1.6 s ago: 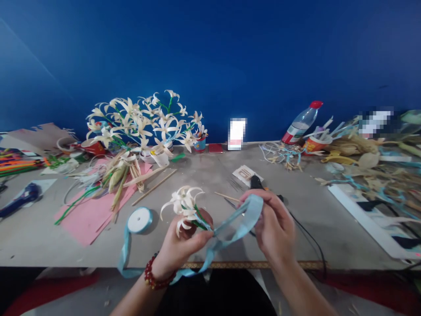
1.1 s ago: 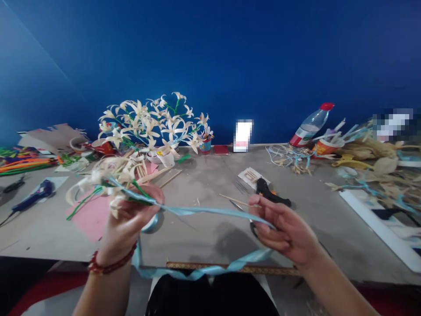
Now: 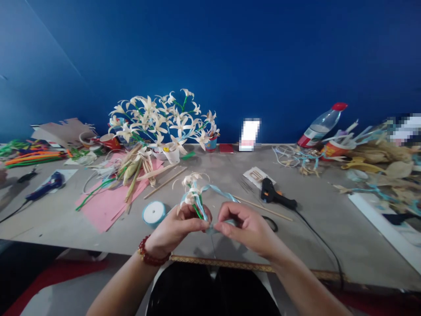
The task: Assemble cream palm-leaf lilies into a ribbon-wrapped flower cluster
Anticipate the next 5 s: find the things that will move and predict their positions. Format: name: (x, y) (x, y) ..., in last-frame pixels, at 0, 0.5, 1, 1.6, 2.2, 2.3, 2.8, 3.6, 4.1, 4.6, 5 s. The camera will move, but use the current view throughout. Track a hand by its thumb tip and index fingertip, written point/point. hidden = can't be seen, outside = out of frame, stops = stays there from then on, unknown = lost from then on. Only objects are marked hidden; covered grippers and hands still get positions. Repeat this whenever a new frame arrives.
cream palm-leaf lily cluster: (195, 193) (196, 194) (193, 197) (193, 192) (190, 192) (192, 192) (197, 196) (192, 202) (194, 211) (193, 205) (194, 203)
light blue satin ribbon: (214, 226) (215, 228) (218, 228) (221, 218) (233, 269) (236, 271) (236, 260) (236, 243) (233, 238) (234, 241) (224, 234)
left hand: (210, 224)/(210, 221) (214, 222)/(214, 222) (216, 223)/(215, 223) (218, 210)/(213, 209) (215, 203)/(209, 205) (218, 204)/(211, 207) (226, 207)/(221, 209) (227, 212)/(222, 208) (229, 218)/(226, 215) (227, 218)/(225, 211) (227, 216)/(225, 209)
right hand: (214, 223)/(222, 228) (215, 222)/(222, 223) (220, 226)/(227, 223) (223, 226)/(222, 226) (269, 294)/(258, 284) (267, 261)/(255, 253) (235, 220)/(228, 217) (242, 217)/(237, 219) (241, 218)/(239, 219) (244, 221)/(238, 226) (239, 225)/(232, 224)

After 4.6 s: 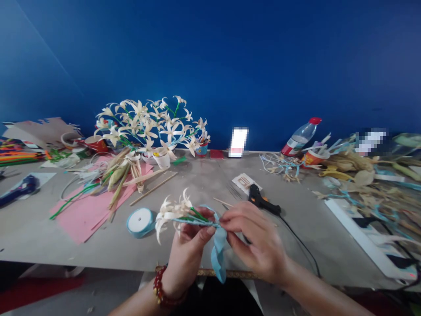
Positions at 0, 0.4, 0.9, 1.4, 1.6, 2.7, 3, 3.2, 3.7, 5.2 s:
cream palm-leaf lily cluster: (180, 212) (181, 210) (181, 215) (180, 217) (179, 217) (180, 235) (181, 240) (180, 242) hidden (175, 219)
light blue satin ribbon: (219, 248) (210, 242) (209, 252) (206, 250) (211, 244) (218, 253) (221, 255) stops
right hand: (229, 228)/(223, 233) (225, 232)/(218, 231) (223, 230)/(217, 226) (227, 242)/(215, 239) (227, 241)/(219, 243) (234, 239)/(229, 249) (234, 241)/(232, 248) (230, 242)/(233, 249) (229, 240)/(233, 251) (234, 239)/(229, 250)

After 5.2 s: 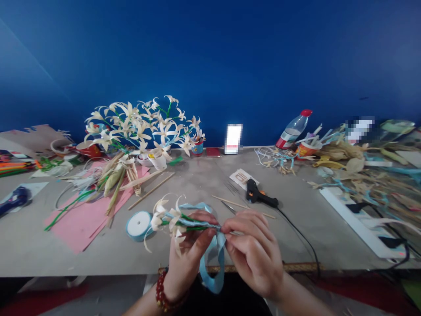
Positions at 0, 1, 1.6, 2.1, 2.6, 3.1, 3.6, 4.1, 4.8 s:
cream palm-leaf lily cluster: (174, 220) (174, 216) (179, 209) (179, 208) (179, 206) (182, 198) stops
light blue satin ribbon: (218, 255) (215, 253) (204, 253) (203, 245) (202, 250) stops
black hot glue gun: (259, 194) (259, 194) (259, 194) (257, 191) (267, 173) (243, 224) (234, 233) stops
left hand: (211, 228)/(214, 224) (208, 226)/(213, 223) (205, 225)/(206, 222) (201, 221)/(200, 218) (204, 219)/(203, 217) (204, 210)/(204, 211) (205, 211)/(206, 213) stops
right hand: (233, 236)/(229, 247) (232, 242)/(220, 242) (272, 199)/(269, 191) (263, 200)/(259, 194) (269, 180)/(264, 175) (246, 236)/(242, 232) (243, 248)/(238, 237) (242, 247)/(239, 238) (241, 244)/(245, 243)

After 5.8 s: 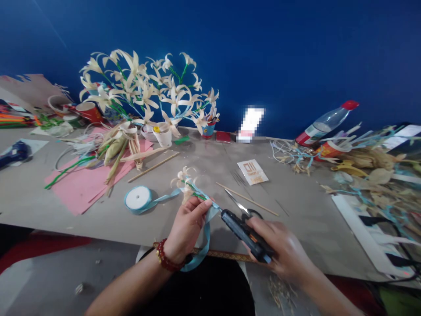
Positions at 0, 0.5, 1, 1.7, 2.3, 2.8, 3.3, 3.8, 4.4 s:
black hot glue gun: (246, 235) (247, 236) (243, 235) (244, 236) (252, 238) (264, 182) (265, 187) stops
right hand: (247, 240)/(248, 237) (249, 242)/(250, 239) (245, 243)/(246, 237) (250, 244)/(248, 237) (256, 244)/(252, 235) (268, 191)/(270, 185) (242, 234)/(235, 227) (220, 231)/(212, 225) (232, 238)/(219, 232)

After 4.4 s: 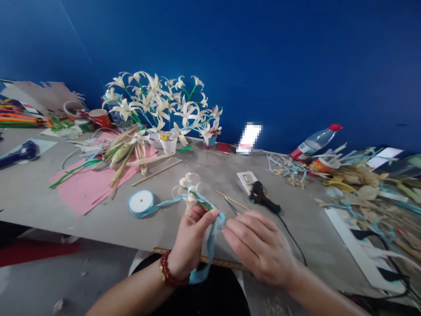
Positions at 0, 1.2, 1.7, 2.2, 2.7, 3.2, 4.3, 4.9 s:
cream palm-leaf lily cluster: (191, 190) (188, 201) (195, 200) (201, 201) (197, 208) (191, 214) (181, 198) (164, 189)
light blue satin ribbon: (212, 241) (226, 244) (235, 236) (237, 240) (233, 247) (233, 256) (224, 236) (224, 229)
left hand: (217, 209)/(216, 212) (221, 221)/(222, 219) (225, 223)/(227, 223) (230, 227)/(230, 228) (230, 235)/(238, 236) (228, 233)/(234, 238) (216, 216)/(218, 217) (199, 207)/(200, 205)
right hand: (235, 239)/(222, 234) (243, 236)/(232, 244) (238, 225)/(241, 227) (244, 234)/(243, 234) (225, 227)/(231, 234) (222, 242)/(222, 251) (234, 233)/(229, 246) (247, 230)/(238, 219)

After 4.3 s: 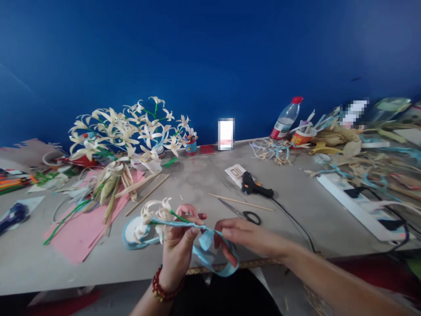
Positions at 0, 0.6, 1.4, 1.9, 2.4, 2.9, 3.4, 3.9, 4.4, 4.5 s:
cream palm-leaf lily cluster: (160, 218) (140, 215) (137, 209) (152, 207) (160, 212) (164, 210) (165, 215) (164, 205) stops
light blue satin ribbon: (210, 241) (211, 234) (213, 243) (190, 251) (195, 247) (206, 237) (213, 238) (216, 244) (213, 243) (204, 242)
left hand: (198, 224)/(201, 224) (179, 221)/(181, 218) (171, 217)/(171, 213) (182, 214)/(182, 215) (191, 217)/(191, 214) (195, 222)/(196, 218) (199, 227)/(206, 228) (196, 224)/(203, 228) (191, 216)/(193, 215) (192, 217)/(194, 216)
right hand: (219, 235)/(220, 249) (237, 227)/(228, 218) (244, 234)/(238, 239) (212, 265)/(200, 260) (204, 228)/(197, 227) (214, 225)/(208, 225) (214, 222)/(222, 234) (213, 227)/(209, 229) (224, 233)/(215, 224) (218, 233)/(210, 225)

